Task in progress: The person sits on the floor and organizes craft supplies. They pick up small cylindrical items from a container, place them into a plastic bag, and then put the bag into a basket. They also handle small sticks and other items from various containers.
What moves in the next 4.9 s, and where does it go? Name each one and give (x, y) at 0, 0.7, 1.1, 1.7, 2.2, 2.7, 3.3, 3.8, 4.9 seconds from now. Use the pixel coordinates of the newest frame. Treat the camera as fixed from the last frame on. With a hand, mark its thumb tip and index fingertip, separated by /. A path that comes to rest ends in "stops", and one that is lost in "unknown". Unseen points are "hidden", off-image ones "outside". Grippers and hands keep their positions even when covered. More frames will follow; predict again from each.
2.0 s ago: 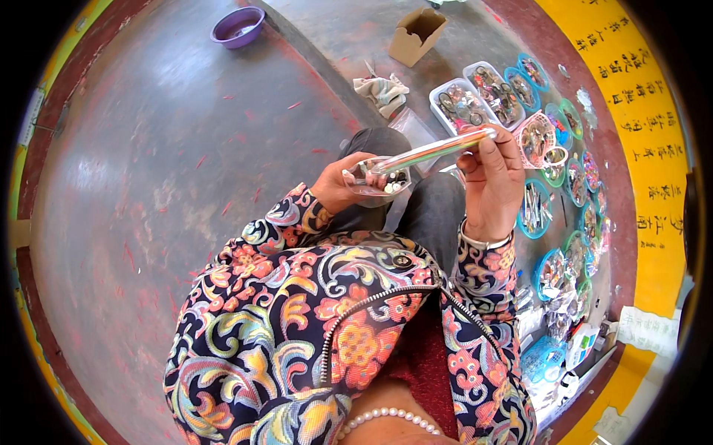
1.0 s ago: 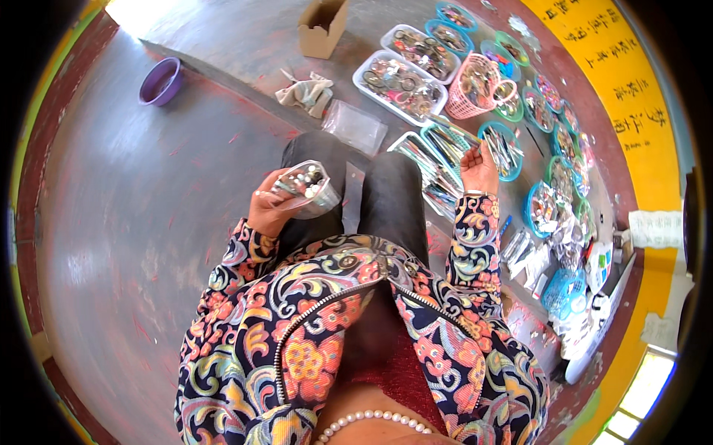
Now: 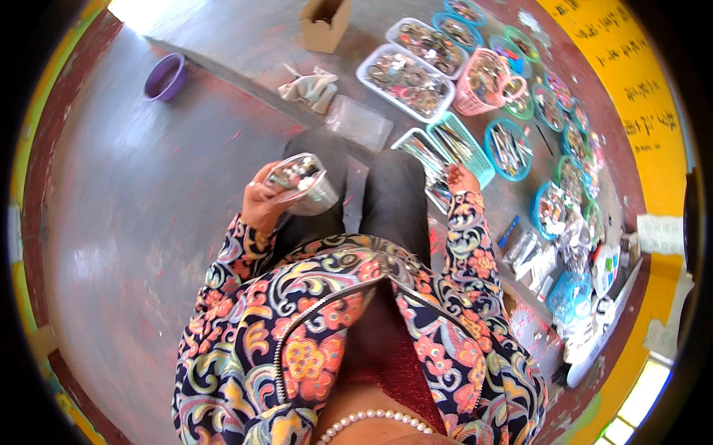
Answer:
clear plastic bag of pens: (301, 184) (294, 184) (295, 168) (301, 177) (285, 181) (299, 178) (306, 185) (293, 179) (297, 185)
left hand: (297, 194)/(291, 163) (298, 196)/(293, 158) (294, 180)/(290, 150) (296, 202)/(295, 165) (292, 203)/(287, 155) (310, 199)/(312, 181) (299, 231)/(284, 154) (301, 207)/(302, 160) (316, 200)/(310, 168)
right hand: (458, 163)/(455, 164) (325, 170)/(326, 141) (309, 186)/(300, 161) (316, 193)/(311, 171) (325, 182)/(320, 175) (327, 183)/(322, 174) (306, 198)/(302, 177) (302, 198)/(296, 165) (319, 199)/(323, 180)

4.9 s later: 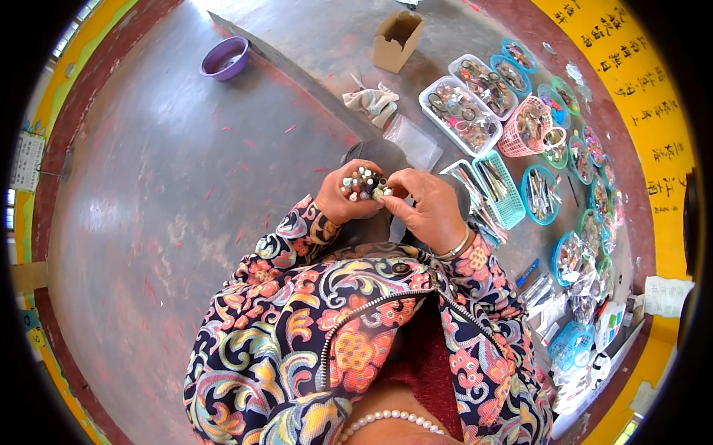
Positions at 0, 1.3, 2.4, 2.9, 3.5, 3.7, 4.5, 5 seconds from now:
pale green pen: (381, 194) (505, 181) hidden hidden hidden hidden hidden hidden
white pen: hidden hidden hidden (400, 182) (442, 158) (454, 158) (495, 182) hidden
left hand: (379, 205)/(378, 173) (364, 200)/(364, 165) (366, 197)/(365, 166) (373, 199)/(372, 168) (370, 196)/(369, 166) stops
right hand: (388, 202)/(395, 186) (525, 199)/(523, 198) (436, 170)/(432, 159) (413, 177)/(417, 167) (481, 162)/(475, 165) (497, 164)/(489, 168) (509, 199)/(505, 201) (475, 165)/(471, 161)

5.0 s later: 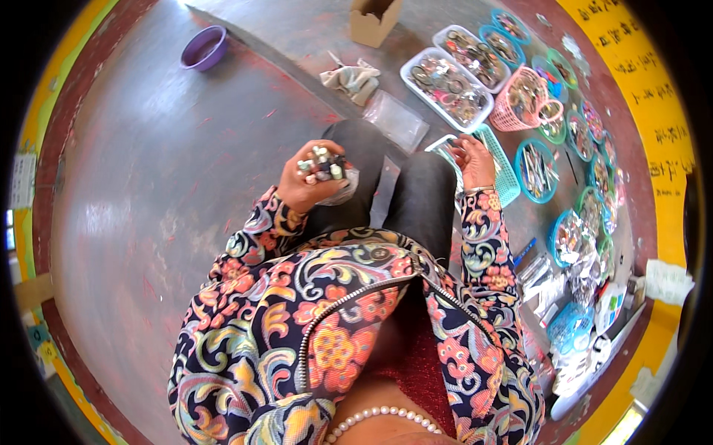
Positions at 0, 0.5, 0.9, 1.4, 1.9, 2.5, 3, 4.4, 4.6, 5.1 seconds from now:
clear plastic bag of pens: (328, 171) (328, 171) (327, 169) (328, 169) (327, 172) (331, 171) (333, 173) (342, 178) (344, 177) (336, 174)
black pens: hidden (349, 171) (417, 149) (428, 133) (488, 160) (486, 156) (481, 153) (465, 162) (465, 162) hidden
pale yellow patterned pen: hidden hidden hidden hidden hidden hidden hidden (365, 176) (366, 175) (413, 152)
left hand: (343, 183)/(339, 151) (346, 183)/(343, 151) (343, 181)/(340, 149) (341, 180)/(338, 149) (341, 180)/(338, 148) (338, 180)/(337, 149) (342, 185)/(340, 148) (359, 190)/(357, 164) (362, 189)/(359, 164) (350, 183)/(347, 157)
right hand: (465, 142)/(461, 137) (368, 170)/(365, 154) (466, 142)/(461, 130) (475, 145)/(469, 138) (506, 192)/(503, 192) (492, 176)/(491, 177) (487, 170)/(489, 159) (366, 185)/(361, 161) (369, 184)/(367, 166) (468, 145)/(464, 130)

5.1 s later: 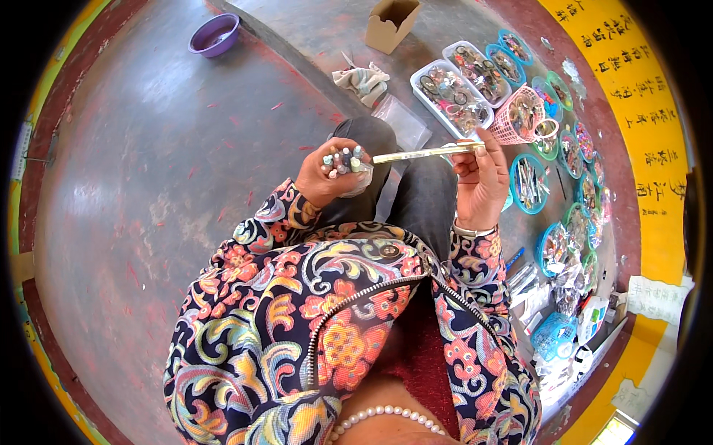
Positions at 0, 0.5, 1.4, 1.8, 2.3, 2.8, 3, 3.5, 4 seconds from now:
pale yellow patterned pen: (426, 152) (441, 143) (486, 169) hidden hidden hidden hidden hidden hidden
mint green and silver pen: hidden hidden hidden hidden (424, 140) (435, 145) (432, 145) (433, 143) (490, 154)
right hand: (480, 150)/(476, 136) (488, 159)/(481, 156) (500, 183)/(498, 183) (415, 154)/(413, 138) (454, 144)/(453, 130) (476, 153)/(471, 141) (472, 153)/(468, 142) (471, 154)/(469, 144) (505, 169)/(504, 163)

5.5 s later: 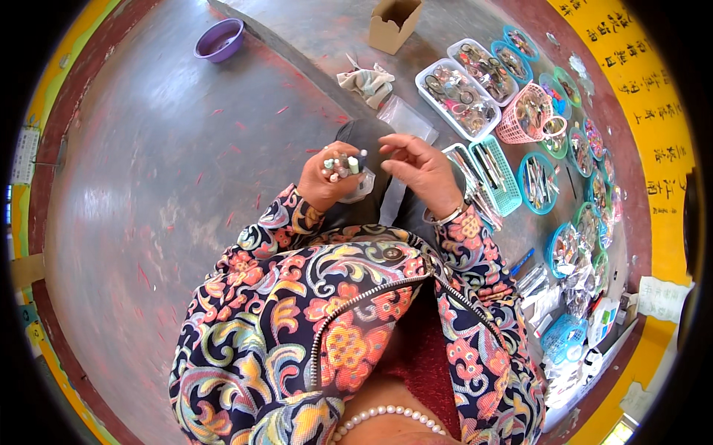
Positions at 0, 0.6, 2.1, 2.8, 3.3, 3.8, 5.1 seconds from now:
dark blue pen: (361, 157) (429, 149) hidden hidden hidden hidden hidden
light green and white pen: (353, 165) (349, 159) (343, 160) (354, 161) (373, 164) (438, 145) (497, 171)
right hand: (392, 162)/(388, 144) (474, 141)/(467, 132) (504, 199)/(500, 198) (475, 156)/(470, 150) (377, 172)/(377, 155) (480, 147)/(477, 138) (512, 186)/(509, 186)

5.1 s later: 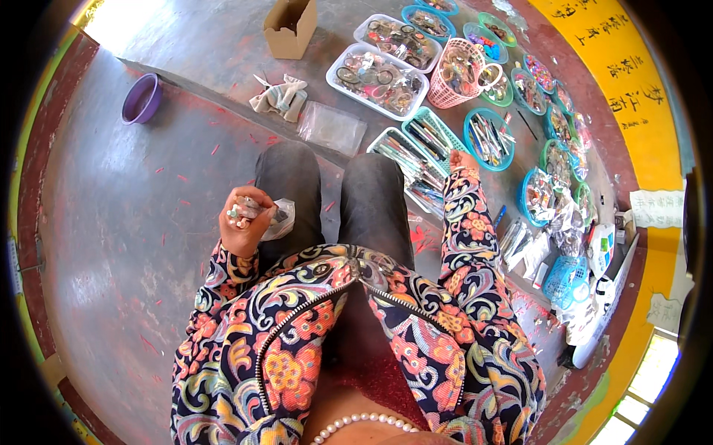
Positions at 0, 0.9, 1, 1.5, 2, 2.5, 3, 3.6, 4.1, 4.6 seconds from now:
clear pen with orange grip: hidden (268, 202) (271, 201) (325, 157) (418, 145) hidden hidden hidden hidden hidden
pale pink pen: hidden hidden hidden hidden hidden hidden (257, 198) (285, 184) (343, 145) (416, 155)
left hand: (269, 212)/(261, 198) (279, 212)/(274, 196) (280, 213)/(278, 198) (272, 207)/(266, 204) (264, 208)/(258, 202) (261, 207)/(257, 209) (266, 210)/(253, 212) (282, 207)/(280, 199) (274, 204)/(271, 198) (266, 203)/(266, 196)
right hand: (457, 149)/(454, 149) (272, 201)/(265, 188) (278, 193)/(274, 185) (364, 139)/(357, 135) (448, 151)/(445, 152) (461, 148)/(459, 149) (404, 136)/(400, 133) (300, 167)/(297, 163) (382, 133)/(375, 129) (445, 163)/(442, 164)

